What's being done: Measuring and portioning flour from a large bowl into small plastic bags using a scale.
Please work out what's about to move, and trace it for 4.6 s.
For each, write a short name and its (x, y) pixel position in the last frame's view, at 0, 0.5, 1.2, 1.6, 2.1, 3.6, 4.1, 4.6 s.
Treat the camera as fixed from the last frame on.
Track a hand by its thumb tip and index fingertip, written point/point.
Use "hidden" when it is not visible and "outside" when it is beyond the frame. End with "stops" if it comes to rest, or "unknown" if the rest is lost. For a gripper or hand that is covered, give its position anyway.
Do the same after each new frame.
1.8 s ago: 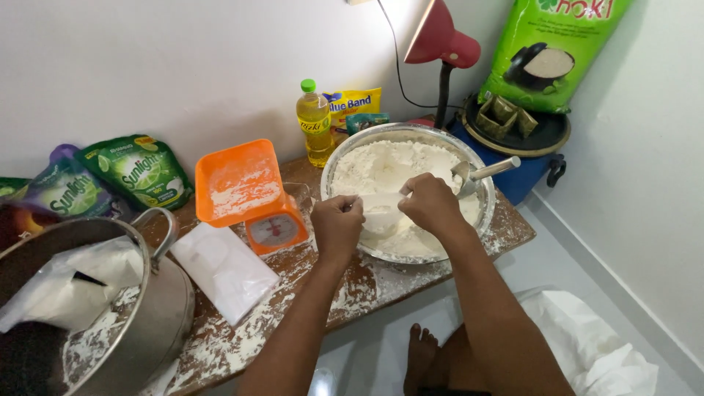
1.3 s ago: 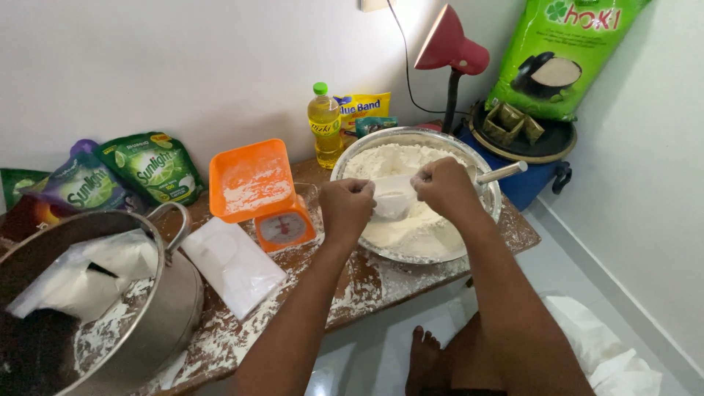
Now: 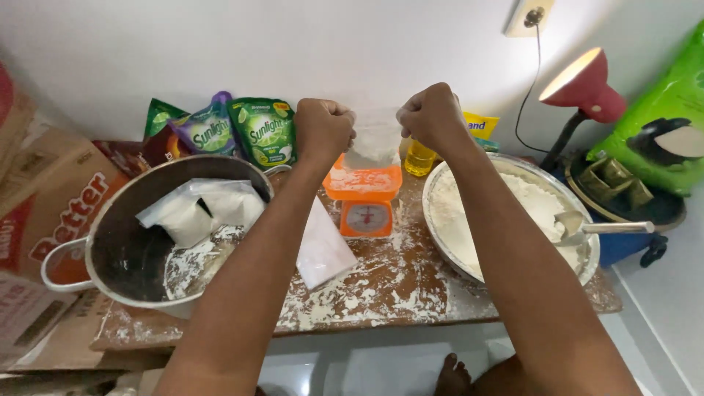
small clear plastic bag of flour: (375, 139) (361, 153) (358, 161) stops
left hand: (346, 120)/(356, 125) (333, 138)/(342, 148) (333, 146)/(340, 152) (334, 145)/(335, 146) (323, 182)/(323, 207) (358, 329)/(340, 359) (356, 329)/(345, 358) (355, 329)/(336, 358)
right hand: (404, 116)/(399, 123) (389, 132)/(383, 141) (382, 142)/(379, 150) (380, 139)/(378, 145) (412, 168)/(415, 181) outside/(395, 384) stops

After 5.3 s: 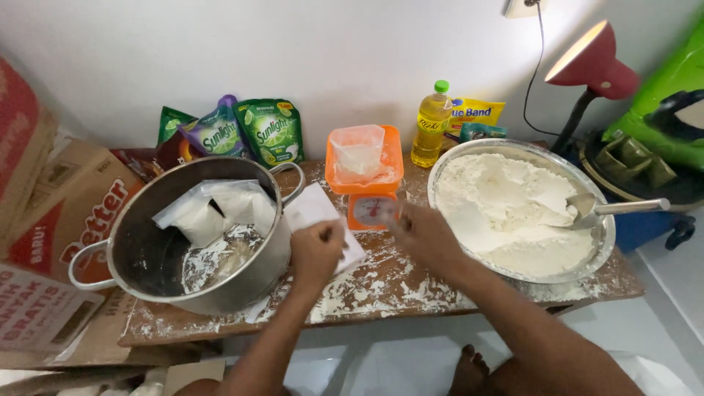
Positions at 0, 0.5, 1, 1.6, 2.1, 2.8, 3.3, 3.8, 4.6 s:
small clear plastic bag of flour: (357, 154) (358, 154) (358, 145) (409, 122) (492, 153) (488, 225) stops
metal flour scoop: (600, 209) (600, 209) (600, 209) (600, 209) (600, 209) (600, 209) (579, 217) (569, 217) (586, 211)
left hand: (340, 231)/(347, 243) (340, 143)/(332, 159) (331, 137)/(335, 150) (380, 109)/(376, 130) (474, 137)/(476, 152) (470, 214)/(469, 231) (475, 214)/(480, 228) (476, 209)/(480, 222) (479, 205)/(484, 223)
right hand: (383, 222)/(382, 218) (369, 132)/(381, 150) (373, 124)/(374, 141) (433, 96)/(426, 109) (522, 124)/(511, 134) (512, 202)/(514, 207) (574, 208)/(587, 219) (571, 213)/(590, 209) (605, 210)/(598, 196)

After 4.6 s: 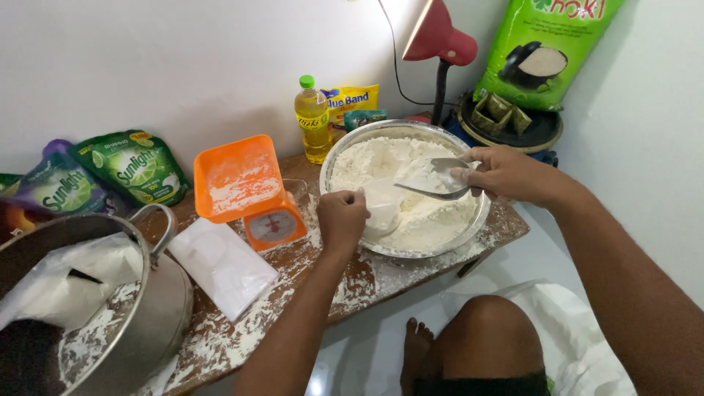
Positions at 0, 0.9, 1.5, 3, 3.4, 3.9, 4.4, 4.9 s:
small clear plastic bag of flour: (381, 209) (386, 218) (383, 221) (382, 216) (381, 214) (380, 215) (386, 196) (364, 165)
metal flour scoop: (451, 178) (405, 190) (391, 194) (468, 197) (474, 186) stops
left hand: (362, 195)/(372, 211) (369, 205)/(373, 221) (364, 205)/(370, 221) (360, 203)/(367, 210) (367, 208)/(368, 211) (361, 206)/(363, 205) (364, 189)/(367, 186) (334, 150)/(343, 147)
right hand: (462, 175)/(459, 161) (391, 184)/(404, 173) (383, 192)/(390, 177) (424, 176)/(436, 171) (392, 194)/(396, 209) (398, 194)/(400, 193) (405, 180)/(406, 177) (388, 142)/(385, 143)

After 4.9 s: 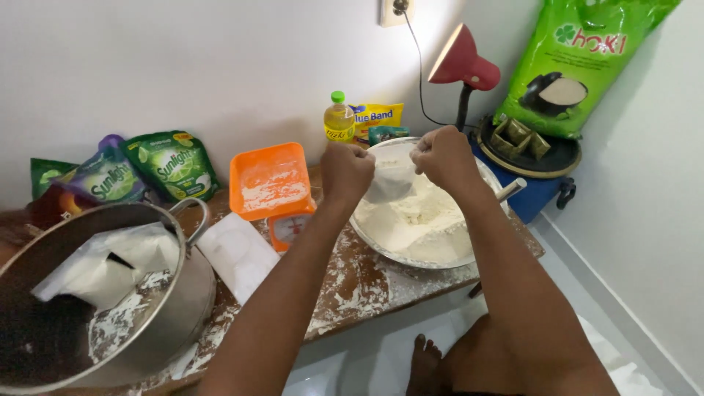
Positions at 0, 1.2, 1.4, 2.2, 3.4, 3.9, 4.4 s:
small clear plastic bag of flour: (391, 175) (262, 167) (263, 171) (262, 172) stops
left hand: (365, 158)/(373, 156) (225, 156)/(230, 170) (226, 163)/(233, 173) (231, 168)/(236, 165) (290, 343)/(286, 367) (297, 347)/(286, 372) (294, 348)/(294, 367)
right hand: (415, 154)/(412, 155) (282, 143)/(279, 153) (282, 147)/(278, 156) (271, 150)/(275, 149) (328, 348)/(340, 351) stops

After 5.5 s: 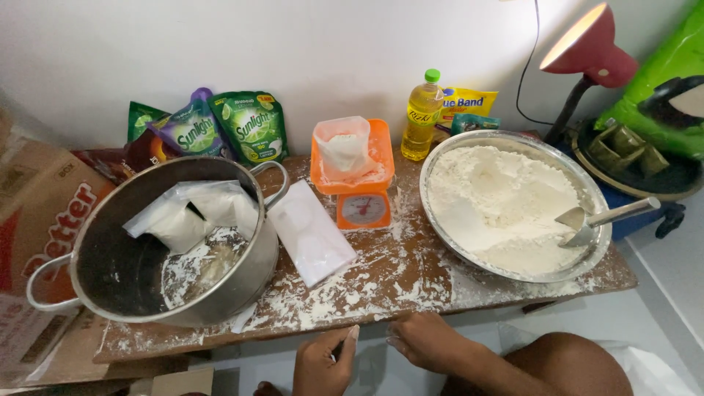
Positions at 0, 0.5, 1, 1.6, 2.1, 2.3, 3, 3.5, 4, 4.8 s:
small clear plastic bag of flour: (342, 146) (342, 146) (342, 146) (346, 145) (381, 121) (433, 129) (489, 214) stops
metal flour scoop: (590, 222) (590, 222) (590, 222) (590, 222) (590, 222) (590, 222) (590, 222) (581, 234) (599, 213) (541, 204)
left hand: (356, 333)/(359, 338) (352, 328)/(353, 341) (319, 150)/(319, 170) (310, 138)/(318, 143) (340, 110)/(347, 125) (402, 122)/(413, 132) (471, 201)/(471, 216) stops
right hand: (389, 342)/(398, 340) (389, 328)/(384, 313) (377, 133)/(385, 129) (363, 134)/(366, 131) (403, 92)/(398, 99) (465, 96)/(457, 103) (514, 200)/(505, 204) (581, 205)/(582, 213) (611, 188)/(612, 201) (551, 201)/(559, 210)

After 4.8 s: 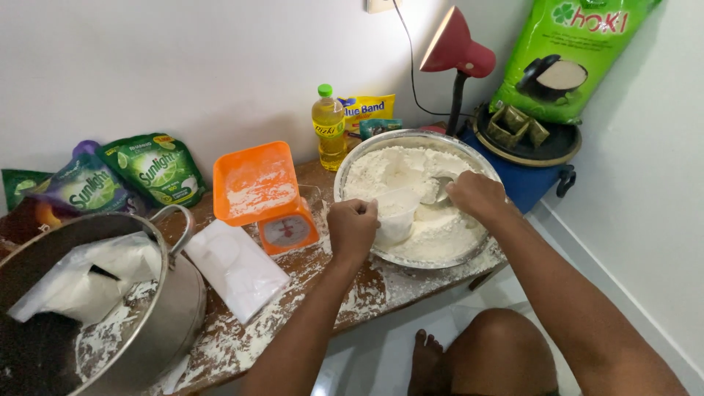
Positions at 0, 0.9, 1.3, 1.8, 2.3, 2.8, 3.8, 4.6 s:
small clear plastic bag of flour: (395, 216) (395, 221) (399, 229) (398, 230) (398, 230) (398, 227) (398, 221) (401, 214)
metal flour scoop: (442, 191) (446, 192) (425, 200) (414, 198) (410, 196) (403, 195) (473, 212) (492, 190)
right hand: (449, 186)/(460, 193) (463, 177)/(467, 191) (443, 184)/(451, 195) (413, 176)/(425, 173) (412, 173)/(417, 168) (413, 162)/(414, 167) (462, 190)/(467, 191) (423, 199)/(419, 209)

